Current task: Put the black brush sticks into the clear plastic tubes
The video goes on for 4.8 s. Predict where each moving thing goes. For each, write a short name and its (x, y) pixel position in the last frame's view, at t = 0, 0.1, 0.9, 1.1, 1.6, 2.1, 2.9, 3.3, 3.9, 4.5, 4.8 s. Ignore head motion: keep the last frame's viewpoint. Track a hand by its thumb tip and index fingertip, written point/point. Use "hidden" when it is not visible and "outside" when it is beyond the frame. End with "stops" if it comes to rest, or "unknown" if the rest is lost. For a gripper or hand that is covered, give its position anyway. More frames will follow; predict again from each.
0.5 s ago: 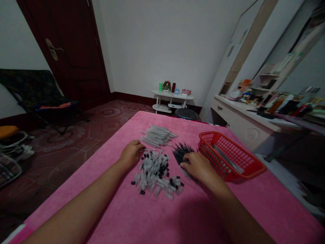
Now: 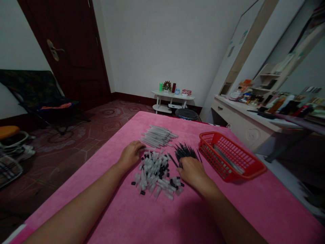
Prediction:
clear plastic tube: hidden hidden (146, 145) (146, 145) (142, 144) (143, 144) (144, 145) (140, 142) (142, 144) (143, 146) (147, 148)
thin black stick: (174, 161) (174, 161) (172, 154) (171, 154) (162, 156) (161, 157) hidden hidden hidden hidden hidden
left hand: (144, 149)/(146, 149) (144, 150)/(147, 150) (143, 149)/(148, 147) (144, 150)/(149, 147) (144, 142)/(140, 141) (144, 143)/(141, 141) (146, 144)/(145, 144) (138, 142)/(137, 141) (141, 144)/(141, 143) (145, 144)/(144, 144) (149, 147)/(148, 147)
right hand: (180, 167)/(182, 168) (181, 167)/(181, 168) (178, 161)/(176, 161) (177, 162)/(175, 161) (169, 167)/(169, 166) (169, 167)/(166, 166) (171, 159)/(167, 151) (171, 170)/(167, 170) (174, 174)/(171, 174) (173, 170)/(167, 169) (165, 162)/(166, 162)

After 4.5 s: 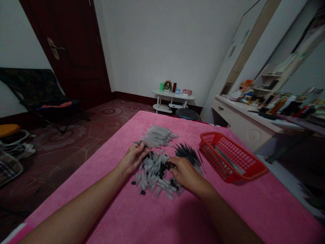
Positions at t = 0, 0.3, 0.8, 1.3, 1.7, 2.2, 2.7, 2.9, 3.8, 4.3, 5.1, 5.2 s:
clear plastic tube: (144, 146) (148, 147) (153, 151) stops
left hand: (145, 144)/(145, 144) (150, 147)/(149, 146) (153, 150)/(151, 148) (154, 152)/(153, 150) (154, 151)/(152, 149) (155, 152)/(152, 149) (157, 155)/(153, 151) stops
right hand: (174, 170)/(167, 169) (166, 162)/(167, 162) (170, 158)/(171, 156) (165, 160)/(168, 159) (165, 161)/(167, 160) (166, 161)/(167, 160) (168, 155)/(167, 166) (165, 159)/(168, 161) (166, 157)/(167, 162) (166, 156)/(167, 164) (165, 157)/(165, 166) (165, 157)/(165, 167)

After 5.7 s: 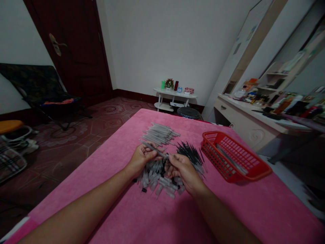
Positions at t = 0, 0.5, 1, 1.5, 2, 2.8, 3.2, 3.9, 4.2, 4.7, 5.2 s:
clear plastic tube: (155, 150) (155, 149) (144, 139) (143, 139) (145, 141) (157, 149) (159, 152) (160, 155) (161, 155) (173, 149) (229, 149)
small black end plug: hidden (170, 157) (153, 143) (153, 143) (153, 146) hidden hidden hidden hidden hidden hidden
clear plastic cap: hidden hidden hidden hidden hidden (168, 160) (179, 150) (170, 156) (170, 156) (188, 150) hidden
left hand: (158, 152)/(155, 148) (157, 151)/(154, 147) (141, 140)/(143, 138) (140, 140)/(144, 135) (143, 141)/(147, 138) (157, 153)/(160, 150) (159, 156)/(162, 153) (159, 157)/(160, 160) (158, 158)/(160, 156) (158, 153)/(164, 146) (149, 149)/(151, 147)
right hand: (170, 153)/(167, 163) (175, 150)/(168, 162) (191, 141)/(172, 150) (179, 165)/(178, 164) (170, 164)/(167, 161) (172, 163)/(169, 159) (181, 147)/(182, 147) (176, 155)/(173, 156) (174, 156)/(174, 157) (184, 148)/(183, 150) (231, 147)/(232, 148)

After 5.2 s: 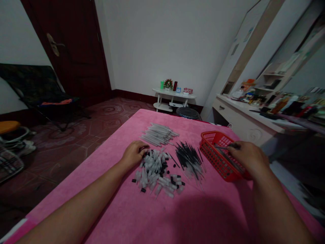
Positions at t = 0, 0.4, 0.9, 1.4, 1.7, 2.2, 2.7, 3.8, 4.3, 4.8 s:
left hand: (148, 149)/(150, 147) (149, 152)/(152, 151) (146, 142)/(152, 143) (127, 134)/(144, 136) (127, 134)/(144, 135) (127, 134)/(132, 143) (149, 144)/(151, 137) (148, 149)/(152, 146) (149, 151)/(155, 148) (148, 146)/(151, 143)
right hand: (229, 147)/(230, 147) (216, 143)/(217, 144) (187, 162)/(187, 161) (173, 159)/(174, 161) (193, 140)/(171, 150) (197, 140)/(190, 162) (186, 143)/(179, 154) (177, 157)/(177, 159) (177, 158)/(176, 160) (179, 149)/(179, 144)

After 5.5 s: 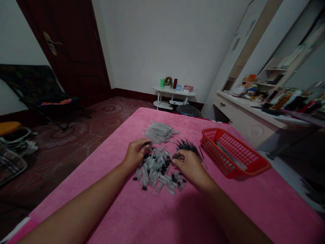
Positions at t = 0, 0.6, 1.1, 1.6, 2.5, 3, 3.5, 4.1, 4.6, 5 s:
clear plastic tube: (151, 143) (153, 147) (155, 149) stops
small black end plug: (172, 161) (174, 153) (172, 155) (172, 154) hidden hidden hidden hidden hidden hidden
left hand: (149, 145)/(153, 142) (151, 148)/(156, 146) (153, 151)/(159, 150) (153, 152)/(159, 150) (154, 154)/(160, 151) stops
right hand: (172, 161)/(173, 161) (175, 152)/(175, 152) (172, 153)/(174, 151) (172, 153)/(173, 154) (171, 154)/(172, 154) (170, 154)/(172, 158) (171, 155)/(174, 162) (174, 152)/(174, 160) (172, 155)/(173, 159) (173, 155)/(174, 162)

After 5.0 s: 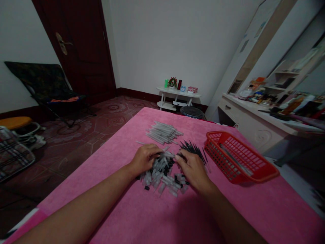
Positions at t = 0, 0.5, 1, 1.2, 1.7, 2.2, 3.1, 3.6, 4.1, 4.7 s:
clear plastic tube: (159, 150) (147, 137) (146, 138) (147, 139) (148, 140) (149, 140) (156, 147) (157, 147) (159, 149) (232, 123)
small black end plug: hidden (138, 130) (137, 131) (137, 131) (139, 132) (139, 132) (141, 140) (142, 141) (144, 141) (219, 106)
clear plastic cap: hidden hidden hidden hidden (175, 158) (178, 154) (172, 155) (173, 155) (176, 160) (242, 135)
left hand: (158, 155)/(165, 153) (152, 141)/(150, 138) (152, 141)/(149, 138) (153, 141)/(149, 138) (154, 142)/(151, 139) (154, 142)/(152, 139) (160, 146)/(155, 144) (159, 144)/(161, 148) (162, 149)/(163, 149) (149, 140)/(150, 136)
right hand: (177, 156)/(178, 163) (186, 160)/(187, 159) (178, 162)/(169, 152) (178, 162)/(172, 155) (177, 159)/(174, 157) (176, 153)/(178, 153) (172, 156)/(174, 155) (175, 158)/(173, 157) (173, 159)/(174, 163) (240, 135)/(240, 136)

